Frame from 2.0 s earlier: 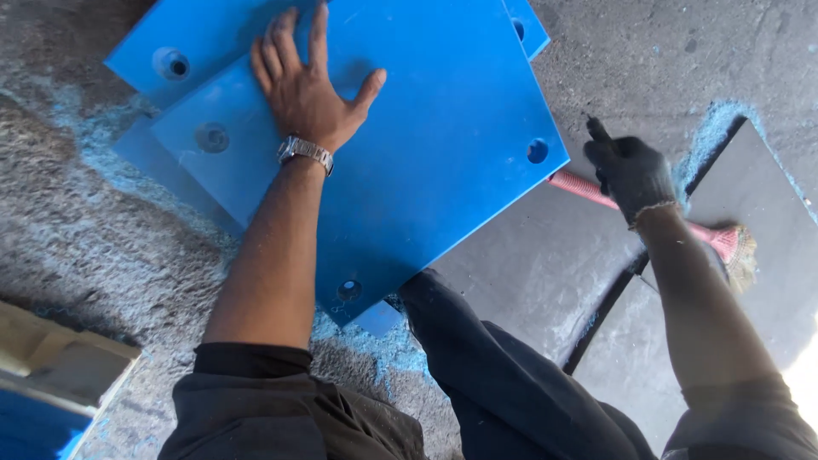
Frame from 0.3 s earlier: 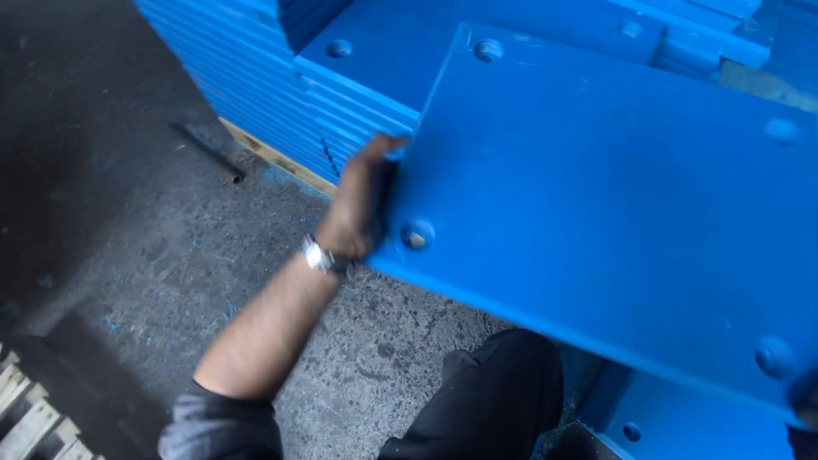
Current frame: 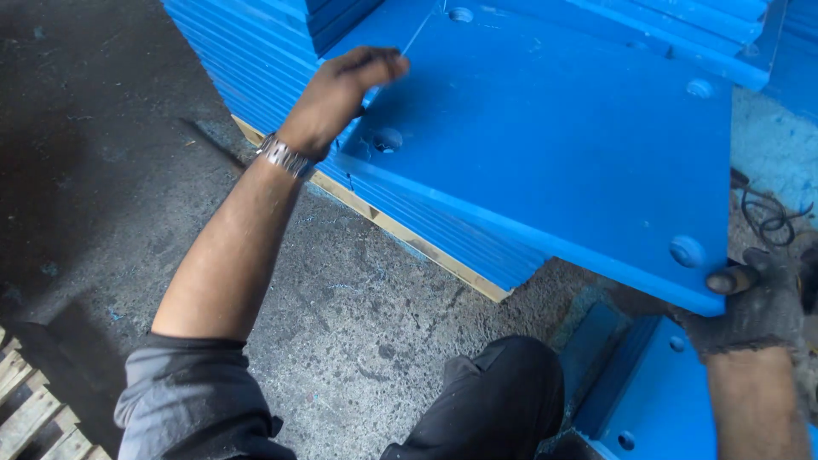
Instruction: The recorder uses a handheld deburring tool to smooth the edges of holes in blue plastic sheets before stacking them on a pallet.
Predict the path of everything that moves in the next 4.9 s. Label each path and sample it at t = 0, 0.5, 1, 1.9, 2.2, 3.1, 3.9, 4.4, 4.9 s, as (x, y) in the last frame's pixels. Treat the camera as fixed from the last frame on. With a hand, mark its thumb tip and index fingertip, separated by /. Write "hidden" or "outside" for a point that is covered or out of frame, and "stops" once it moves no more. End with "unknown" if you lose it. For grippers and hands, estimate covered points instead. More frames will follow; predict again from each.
blue plastic sheet with corner holes: (556, 128) (527, 95) (505, 79) (481, 90) (461, 99) hidden hidden hidden hidden
handheld deburring tool: (729, 280) (650, 233) (616, 167) (602, 209) (661, 246) outside (703, 458) (712, 442) (701, 383)
left hand: (399, 94)/(395, 68) (372, 133)/(380, 92) (359, 84)/(362, 37) (346, 101)/(338, 44) (336, 113)/(334, 75) outside/(636, 429) outside/(648, 414) outside/(638, 408) (671, 440)/(634, 378)
right hand: (775, 263)/(755, 280) (684, 207)/(671, 208) (670, 139)/(645, 135) (560, 223)/(589, 165) (632, 254)/(656, 223) outside outside (702, 438)/(705, 442) (718, 385)/(712, 387)

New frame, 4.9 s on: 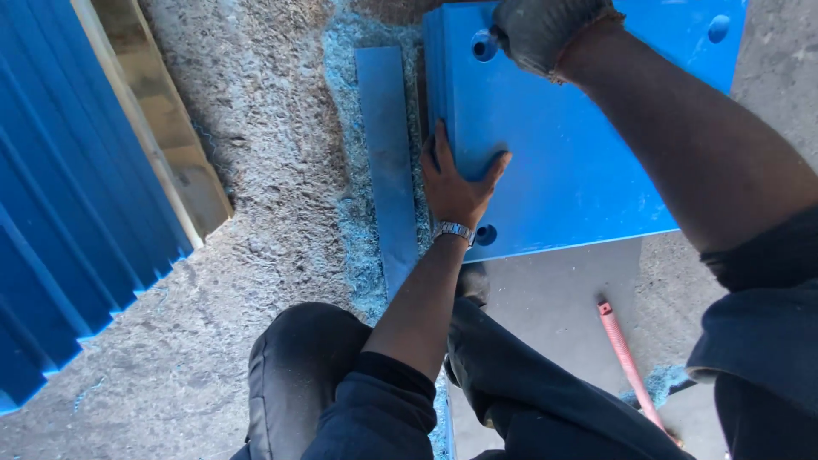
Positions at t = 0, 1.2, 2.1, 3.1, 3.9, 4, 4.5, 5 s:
handheld deburring tool: (498, 37) (568, 26) (765, 37) (749, 230) (687, 253) (697, 252) (753, 242) (735, 226)
left hand: (509, 162)/(438, 124) (515, 165)/(442, 125) (502, 163)/(428, 123) (511, 171)/(437, 122) (510, 168)/(432, 119) (509, 169)/(434, 119) (507, 158)/(429, 109) (507, 152)/(427, 102)
right hand: (514, 25)/(511, 29) (574, 41)/(585, 40) (761, 42)/(774, 60) (745, 231)/(745, 226) (690, 253)/(692, 269) (690, 239)/(699, 254) (737, 245)/(736, 250) (728, 228)/(737, 234)

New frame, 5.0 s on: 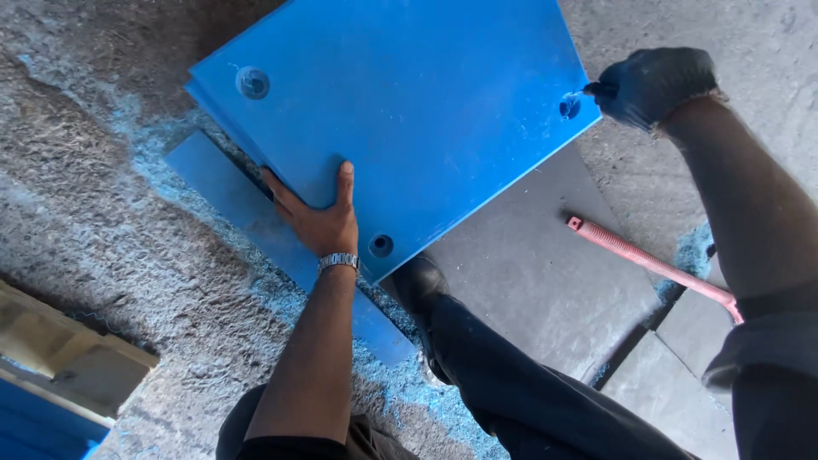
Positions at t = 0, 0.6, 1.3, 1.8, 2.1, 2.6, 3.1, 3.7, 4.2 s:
blue plastic sheet with corner holes: (406, 96) (406, 96) (398, 169) outside outside hidden hidden hidden hidden
handheld deburring tool: (599, 89) (661, 73) hidden hidden hidden outside hidden hidden hidden
left hand: (349, 169)/(262, 171) (345, 166)/(255, 164) (247, 238)/(263, 257) outside unknown
right hand: (593, 96)/(607, 93) (636, 96)/(635, 99) (528, 233)/(530, 207) unknown

